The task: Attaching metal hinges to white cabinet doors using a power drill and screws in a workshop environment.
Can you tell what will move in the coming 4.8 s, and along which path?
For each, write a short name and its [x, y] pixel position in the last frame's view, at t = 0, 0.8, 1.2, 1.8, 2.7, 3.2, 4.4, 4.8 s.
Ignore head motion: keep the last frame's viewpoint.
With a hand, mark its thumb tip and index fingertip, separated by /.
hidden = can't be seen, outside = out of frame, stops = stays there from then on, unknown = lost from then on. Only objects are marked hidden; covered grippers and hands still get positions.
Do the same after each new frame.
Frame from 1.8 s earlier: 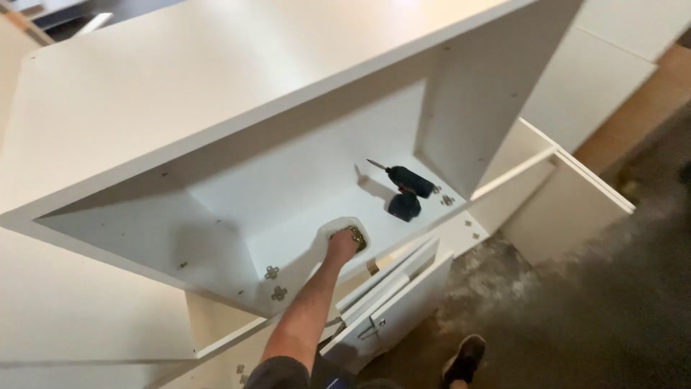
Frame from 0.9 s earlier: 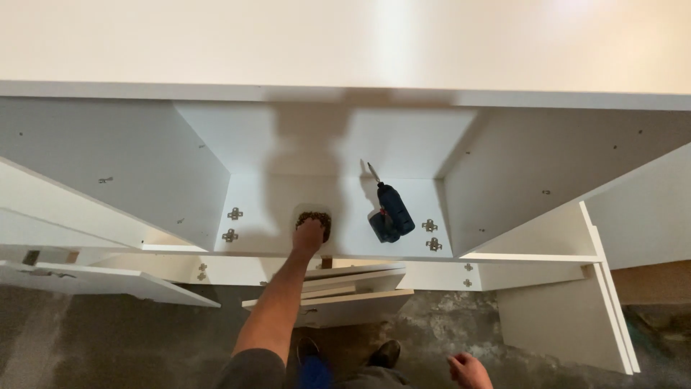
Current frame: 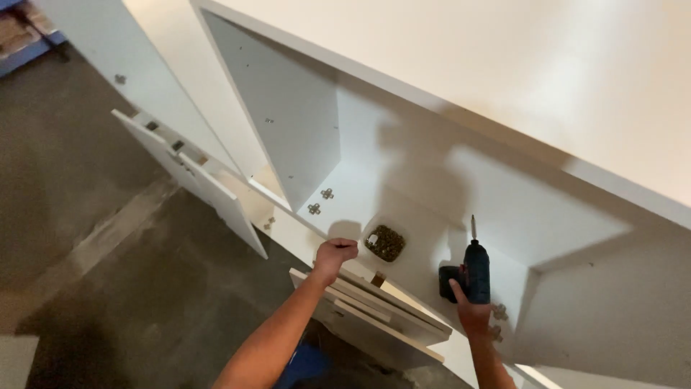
dark blue cordless drill: [473, 276] [394, 269] [391, 263] [401, 271] [402, 268] [367, 266] [342, 238] [338, 236]
cross-shaped metal hinge plate: [314, 209] [314, 209] [314, 209] [314, 209] [312, 214] [304, 203] [304, 195] [301, 196]
small brass screw: [348, 246] [320, 233] [317, 236] [343, 238] [351, 233] [327, 231] [313, 201] [309, 202]
left hand: [358, 248]/[357, 244] [310, 232]/[311, 225] [310, 237]/[310, 232] [318, 236]/[329, 237] [314, 210]/[307, 217] [304, 208]/[302, 207] [302, 200]/[297, 205] [300, 202]/[292, 199]
right hand: [462, 288]/[461, 279] [376, 282]/[378, 274] [376, 279]/[376, 264] [386, 279]/[391, 290] [395, 283]/[390, 289] [357, 271]/[356, 270] [327, 239]/[325, 244] [324, 238]/[321, 242]

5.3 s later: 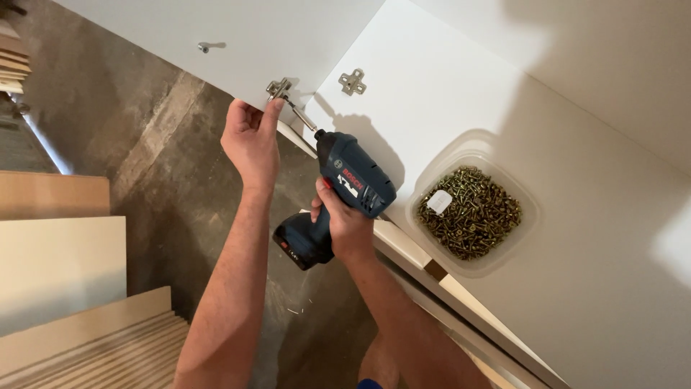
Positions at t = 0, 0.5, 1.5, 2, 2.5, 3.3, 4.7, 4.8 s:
dark blue cordless drill: [344, 184] [341, 181] [349, 238] [404, 302] [479, 388] [444, 324] [380, 248] [361, 226]
cross-shaped metal hinge plate: [279, 89] [278, 92] [284, 91] [288, 101] [288, 101] [288, 101] [282, 94] [281, 93]
small brass screw: hidden hidden hidden hidden hidden [351, 222] [303, 152] [294, 135]
left hand: [278, 103]/[259, 96] [276, 105]/[259, 98] [280, 111]/[258, 120] [443, 193]/[450, 191] [472, 200]/[457, 210] [340, 217]/[348, 218] [286, 107]/[274, 109] [285, 109]/[273, 105]
right hand: [319, 181]/[316, 199] [316, 178]/[315, 199] [325, 241]/[332, 266] unknown

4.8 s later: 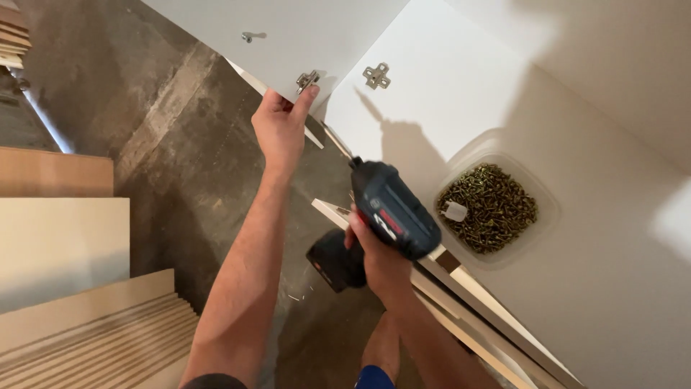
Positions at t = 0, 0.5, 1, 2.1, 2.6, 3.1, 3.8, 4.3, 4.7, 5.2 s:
dark blue cordless drill: [383, 216] [371, 176] [372, 172] [369, 165] [426, 324] outside outside [581, 378] [568, 346] [578, 343]
cross-shaped metal hinge plate: [376, 76] [376, 76] [376, 76] [376, 76] [376, 76] [417, 114] [416, 124] stops
small brass screw: [323, 124] [315, 92] [314, 89] [311, 84] hidden hidden hidden hidden hidden hidden
small brass screw: hidden hidden hidden hidden hidden hidden hidden [463, 190] [466, 202] [458, 229]
left hand: [310, 97]/[298, 93] [312, 93]/[303, 93] [311, 94]/[302, 95] [312, 96]/[303, 96] [340, 133]/[335, 132] [411, 118]/[411, 104] [467, 192]/[468, 206] [469, 189]/[468, 190] [459, 210]/[462, 204] [450, 226]/[460, 222]
right hand: [351, 215]/[351, 243] [344, 176]/[342, 182] [343, 168]/[341, 188] [341, 162]/[339, 181] [370, 352]/[382, 328] outside outside/[512, 387] [524, 352]/[513, 352] [511, 328]/[499, 316] [523, 333]/[510, 318]

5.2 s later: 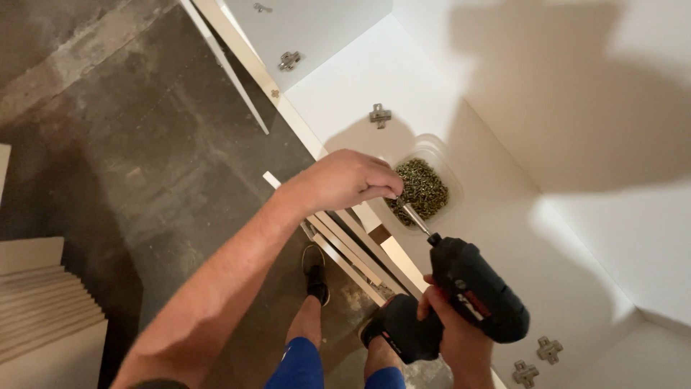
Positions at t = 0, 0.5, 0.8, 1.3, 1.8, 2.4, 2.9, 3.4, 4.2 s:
dark blue cordless drill: [465, 294] [470, 297] [464, 296] [458, 297] [466, 303] [434, 300] [432, 264] [429, 216] outside
cross-shaped metal hinge plate: [379, 116] [379, 116] [379, 116] [379, 116] [378, 115] [319, 126] outside hidden hidden
small brass screw: [399, 200] [389, 202] [386, 204] [378, 210] [399, 207] [355, 209] [322, 153] [264, 52] hidden
left hand: [394, 196]/[402, 195] [381, 198]/[386, 199] [378, 200]/[385, 202] [373, 206]/[375, 210] [391, 125]/[382, 100] [327, 124]/[326, 125] outside unknown
right hand: [431, 288]/[423, 279] [434, 293]/[425, 285] [427, 293]/[420, 285] [420, 293]/[424, 317] [429, 293]/[424, 290] [394, 295]/[409, 263] unknown

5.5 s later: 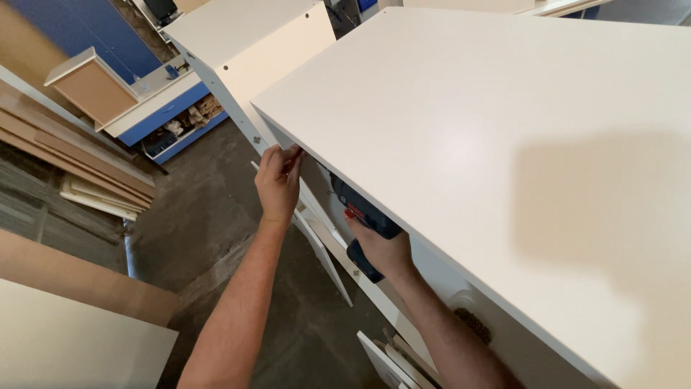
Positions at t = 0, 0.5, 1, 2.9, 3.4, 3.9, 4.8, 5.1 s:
dark blue cordless drill: [365, 214] [357, 208] [357, 205] hidden hidden hidden [507, 381] [493, 343]
small brass screw: hidden hidden hidden hidden hidden [443, 327] [393, 316] [390, 259]
left hand: [298, 153]/[293, 155] [299, 155]/[294, 155] [301, 152]/[295, 154] [465, 331]/[459, 333] [465, 328]/[460, 330] [438, 305]/[437, 299] [387, 315]/[389, 308] [329, 192]/[283, 169]

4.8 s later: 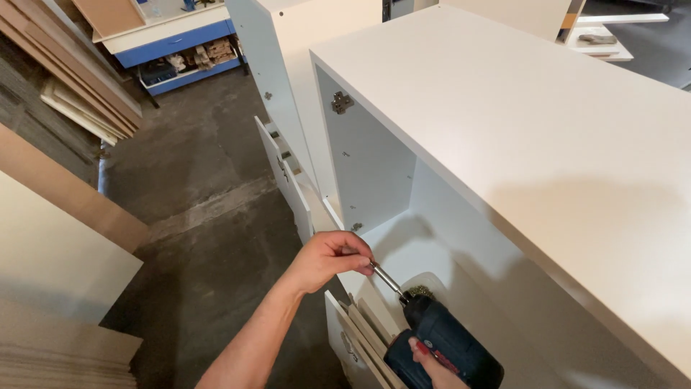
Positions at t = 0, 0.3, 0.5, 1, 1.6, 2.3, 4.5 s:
dark blue cordless drill: [445, 341] [444, 304] [421, 245] [382, 168] [381, 158] [377, 147] hidden
small brass screw: [373, 263] [378, 223] [364, 167] [338, 102] [338, 99] hidden hidden
left hand: [368, 261]/[370, 256] [341, 152]/[305, 122] [347, 117]/[314, 95] [345, 107]/[332, 103] [348, 105]/[333, 102] [346, 105]/[332, 103] [353, 230]/[347, 226]
right hand: [407, 339]/[410, 349] [408, 301]/[413, 315] [388, 241]/[391, 254] [364, 167]/[368, 156] [363, 155]/[368, 150] [362, 142]/[364, 137] unknown

